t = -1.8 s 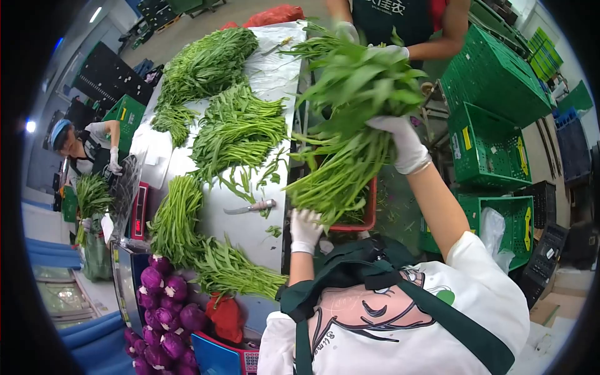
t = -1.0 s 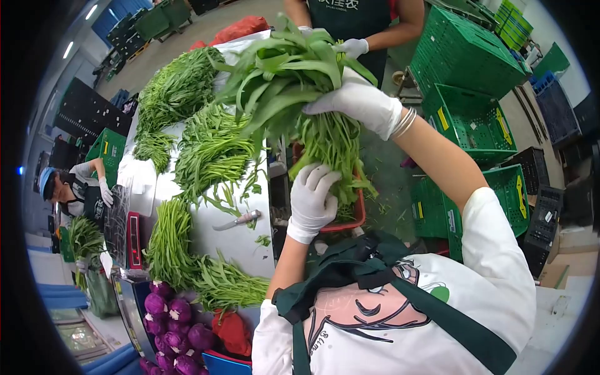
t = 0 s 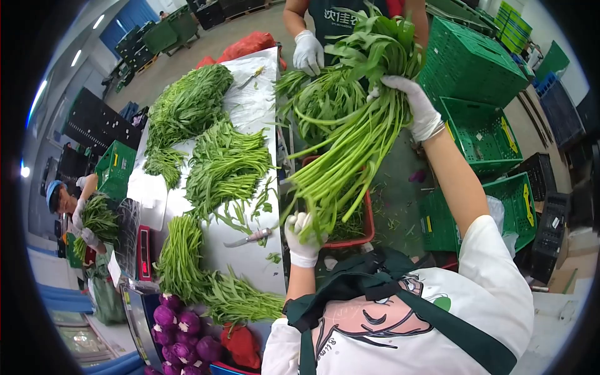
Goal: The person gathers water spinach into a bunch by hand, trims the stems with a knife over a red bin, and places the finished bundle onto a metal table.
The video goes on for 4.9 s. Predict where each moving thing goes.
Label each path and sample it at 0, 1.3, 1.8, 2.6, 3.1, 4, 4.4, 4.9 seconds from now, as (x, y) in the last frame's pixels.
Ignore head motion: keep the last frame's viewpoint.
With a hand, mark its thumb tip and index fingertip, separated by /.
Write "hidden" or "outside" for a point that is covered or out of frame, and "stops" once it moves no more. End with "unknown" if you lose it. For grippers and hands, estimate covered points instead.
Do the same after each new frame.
bunch of water spinach: (370, 117) (407, 121) (401, 129) (390, 132) (397, 131) (392, 132) (377, 134) (382, 137)
left hand: (308, 218)/(305, 221) (310, 204)/(313, 200) (355, 193)/(361, 186) (352, 193)/(349, 190) (310, 186)/(313, 183) (319, 212)/(323, 209) (337, 192)/(335, 176) (346, 190)/(342, 181)
right hand: (388, 75)/(377, 75) (420, 104)/(403, 87) (409, 126)/(387, 90) (398, 125)/(381, 101) (413, 126)/(396, 100) (410, 121)/(389, 94) (386, 132)/(374, 105) (390, 131)/(381, 107)

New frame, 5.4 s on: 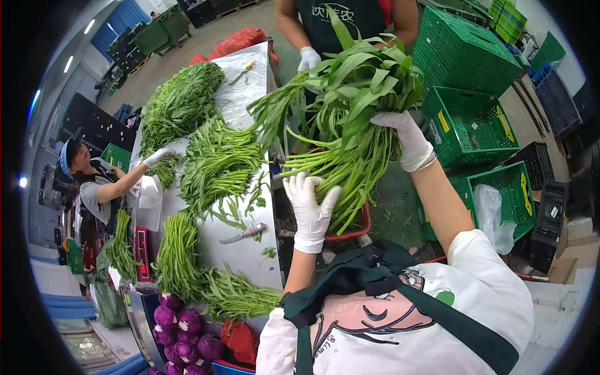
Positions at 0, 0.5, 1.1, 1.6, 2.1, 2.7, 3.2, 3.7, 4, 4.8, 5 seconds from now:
bunch of water spinach: (364, 127) (363, 128) (391, 124) (378, 132) (398, 128) (372, 137) (367, 124) (355, 123) (355, 126) (368, 114) (369, 116)
left hand: (337, 187)/(321, 182) (316, 185)/(316, 183) (286, 190)/(282, 186) (344, 181)/(339, 173) (311, 190)/(306, 192) (328, 175)/(326, 179) (292, 188)/(287, 190) (302, 184)/(302, 178) (335, 193)/(329, 188) (284, 190)/(291, 176) (297, 182)/(313, 178)
right hand: (374, 117)/(365, 100) (376, 116)/(369, 102) (402, 114)/(392, 99) (384, 132)/(368, 112) (414, 118)/(406, 99) (378, 133)/(365, 115) (377, 107)/(369, 94) (362, 107)/(357, 90) (361, 107)/(354, 91) (386, 75)/(381, 69) (387, 79)/(383, 72)

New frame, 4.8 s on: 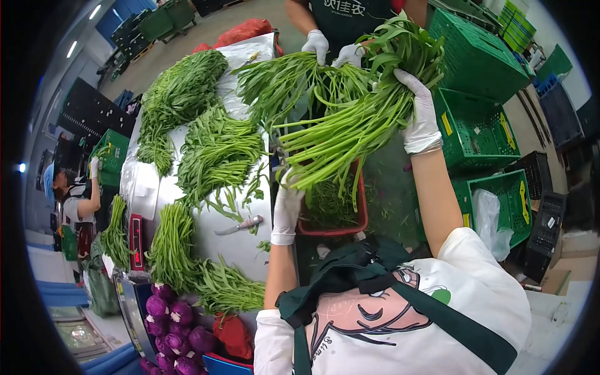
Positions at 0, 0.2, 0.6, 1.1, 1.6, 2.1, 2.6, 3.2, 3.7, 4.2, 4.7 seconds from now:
bunch of water spinach: (377, 111) (378, 113) (395, 113) (397, 129) (395, 130) (406, 128) (397, 138) (398, 143) (397, 154) (404, 150) (395, 156)
left hand: (285, 183)/(292, 170) (299, 176)/(315, 173) (282, 182)/(290, 184) (315, 180)/(314, 181) (316, 182)/(314, 185) (309, 180)/(306, 166) (321, 177)/(330, 168) (327, 175)/(336, 160) (295, 152)/(315, 149) (302, 185)/(300, 189) (302, 164)/(316, 148)
right hand: (398, 73)/(393, 66) (399, 77)/(394, 69) (421, 79)/(413, 73) (418, 93)/(411, 83) (416, 99)/(410, 90) (431, 99)/(421, 90) (426, 102)/(415, 95) (428, 107)/(411, 100) (422, 119)/(405, 112) (433, 117)/(418, 108) (419, 120)/(401, 111)

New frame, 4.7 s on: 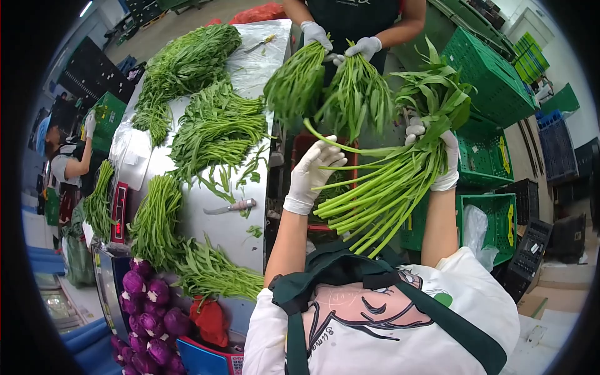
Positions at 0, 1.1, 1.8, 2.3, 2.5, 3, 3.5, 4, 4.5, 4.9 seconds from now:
bunch of water spinach: (412, 157) (397, 150) (397, 136) (404, 138) (406, 134) (403, 130) (409, 129) (411, 130) (415, 125) (421, 128)
left hand: (315, 151)/(330, 137) (325, 174)/(328, 171) (344, 191)/(351, 168) (328, 180)/(334, 174) (303, 174)/(308, 170) (353, 182)/(359, 183) (339, 192)/(343, 191) (350, 194)/(352, 194) (359, 205)/(365, 193) (365, 194)/(375, 197)
right hand: (441, 128)/(425, 116) (422, 121)/(409, 117) (434, 111)/(423, 106) (438, 112)/(428, 107) (441, 110)/(433, 105) (434, 108)/(425, 103) (445, 105)/(435, 99) (446, 107)/(438, 101) (451, 105)/(442, 99) (456, 108)/(448, 102)

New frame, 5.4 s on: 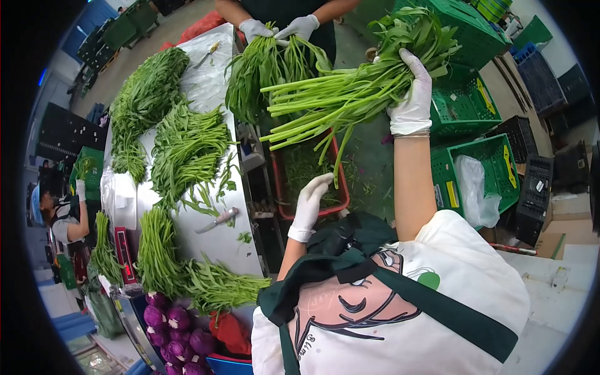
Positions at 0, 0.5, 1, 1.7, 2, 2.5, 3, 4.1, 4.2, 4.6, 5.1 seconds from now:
bunch of water spinach: (370, 86) (380, 83) (364, 85) (314, 65) (307, 70) (301, 72) (315, 44) (305, 71) (305, 67) (321, 54) (311, 57)
left hand: (328, 189)/(327, 174) (321, 193)/(323, 202) (240, 172)/(229, 160) (301, 159)/(285, 141) (286, 146)/(271, 137) (283, 145)/(282, 141) (283, 177)/(279, 170) (278, 143)/(270, 136) (280, 143)/(272, 139) (267, 163)/(261, 161) (263, 151)/(256, 134)
right hand: (405, 52)/(396, 47) (414, 51)/(405, 46) (387, 45)/(374, 41) (301, 36)/(297, 38) (294, 39)/(292, 44) (292, 41)/(285, 47) (324, 7)/(318, 10) (301, 40)/(295, 41) (303, 37)/(297, 37) (329, 14)/(325, 14) (313, 29)/(304, 29)

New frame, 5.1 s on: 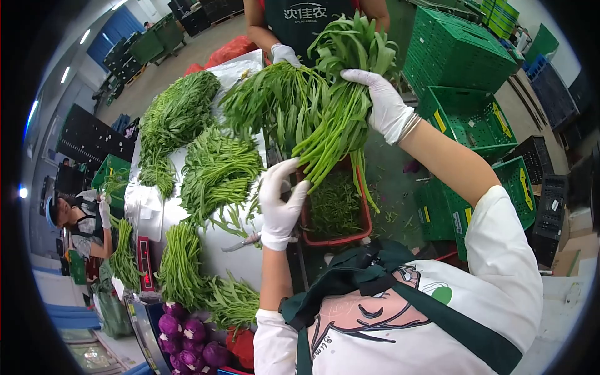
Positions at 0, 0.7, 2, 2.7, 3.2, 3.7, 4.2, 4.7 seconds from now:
bunch of water spinach: (345, 98) (340, 117) (361, 104) (346, 130) (357, 122) (351, 127) (350, 137) (359, 141)
left hand: (302, 181)/(295, 166) (338, 182)/(336, 170) (282, 202)/(281, 196) (306, 180)/(312, 178) (277, 194)/(277, 195) (304, 190)/(306, 190) (298, 196)/(293, 182) (289, 199)/(297, 198)
right hand: (347, 72)/(338, 71) (335, 90)/(325, 90) (367, 73)/(356, 72) (353, 110)/(343, 101) (372, 93)/(364, 87) (365, 98)/(353, 90) (365, 111)/(355, 103) (373, 115)/(365, 106)

